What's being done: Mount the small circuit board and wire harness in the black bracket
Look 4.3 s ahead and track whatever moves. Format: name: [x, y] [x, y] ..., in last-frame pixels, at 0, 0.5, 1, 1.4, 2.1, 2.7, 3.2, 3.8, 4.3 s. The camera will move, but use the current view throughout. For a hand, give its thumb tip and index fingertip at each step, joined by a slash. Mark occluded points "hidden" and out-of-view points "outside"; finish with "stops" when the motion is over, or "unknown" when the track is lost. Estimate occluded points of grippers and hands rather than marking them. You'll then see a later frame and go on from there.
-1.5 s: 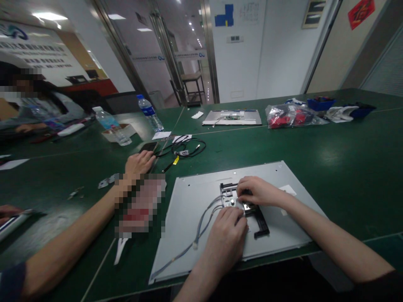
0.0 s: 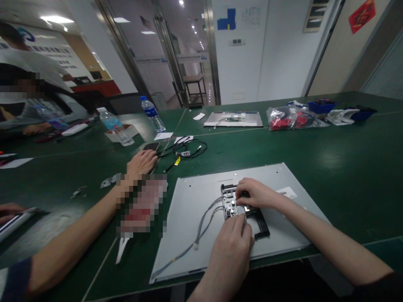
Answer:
left hand: [248, 237]/[253, 232] [250, 238]/[255, 233] [249, 240]/[256, 237] [242, 221]/[245, 216] [242, 222]/[246, 215] [241, 223]/[245, 215] [242, 223]/[245, 216] [243, 222]/[246, 213] [242, 223]/[246, 213]
right hand: [237, 203]/[238, 201] [238, 204]/[238, 201] [237, 203]/[238, 200] [238, 202]/[238, 200] [238, 201]/[238, 201] [240, 190]/[239, 192] [242, 190]/[241, 190] [240, 202]/[237, 198] [239, 200]/[238, 199]

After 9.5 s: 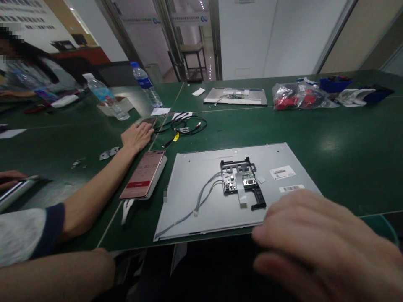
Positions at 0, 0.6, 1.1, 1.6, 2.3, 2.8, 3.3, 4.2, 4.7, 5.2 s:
small circuit board with ribbon cable and wire harness: [238, 182] [233, 184] [231, 184] [230, 186] [229, 184] [228, 180] [227, 180] [228, 183] stops
right hand: [258, 300]/[233, 264] [240, 174]/[236, 172] [240, 177]/[237, 179] [238, 177]/[237, 179] [239, 177]/[235, 180] [238, 176]/[235, 178] [237, 171]/[234, 173] [239, 180]/[233, 173] [238, 178]/[233, 170] [234, 175]/[228, 167]

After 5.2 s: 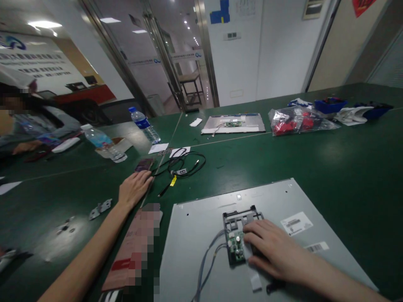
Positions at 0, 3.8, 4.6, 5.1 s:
small circuit board with ribbon cable and wire harness: [239, 246] [245, 265] [253, 264] [249, 266]
left hand: [155, 180]/[155, 173] outside [258, 287]/[262, 268] [253, 289]/[256, 261]
right hand: [253, 260]/[243, 245] [260, 278]/[256, 266] [265, 281]/[256, 266] [261, 279]/[253, 267]

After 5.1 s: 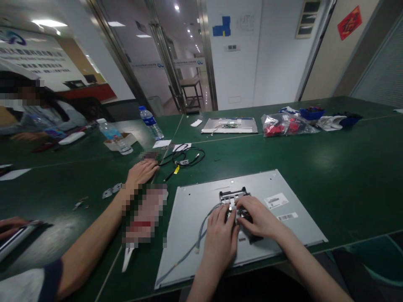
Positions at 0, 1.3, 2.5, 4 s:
left hand: [236, 226]/[239, 209] [235, 226]/[240, 208] [236, 227]/[241, 222] [238, 230]/[244, 218]

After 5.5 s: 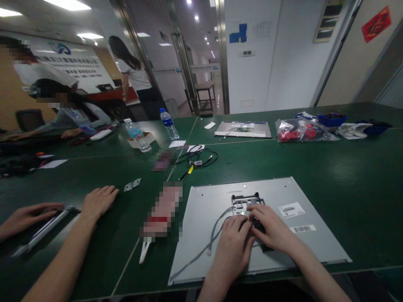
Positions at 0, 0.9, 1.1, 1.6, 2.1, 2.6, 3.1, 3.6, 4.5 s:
left hand: [250, 239]/[256, 225] [253, 235]/[259, 226] [253, 235]/[258, 224] [250, 234]/[258, 220] [253, 234]/[260, 222] [256, 234]/[262, 228] [255, 234]/[262, 230] [257, 238]/[263, 235] [216, 242]/[207, 225]
right hand: [255, 228]/[250, 222] [256, 228]/[251, 221] [255, 228]/[250, 216] [256, 230]/[250, 212] [257, 227]/[251, 213] [261, 227]/[252, 213] [261, 230]/[251, 214] [280, 237]/[273, 213] [300, 248]/[296, 223]

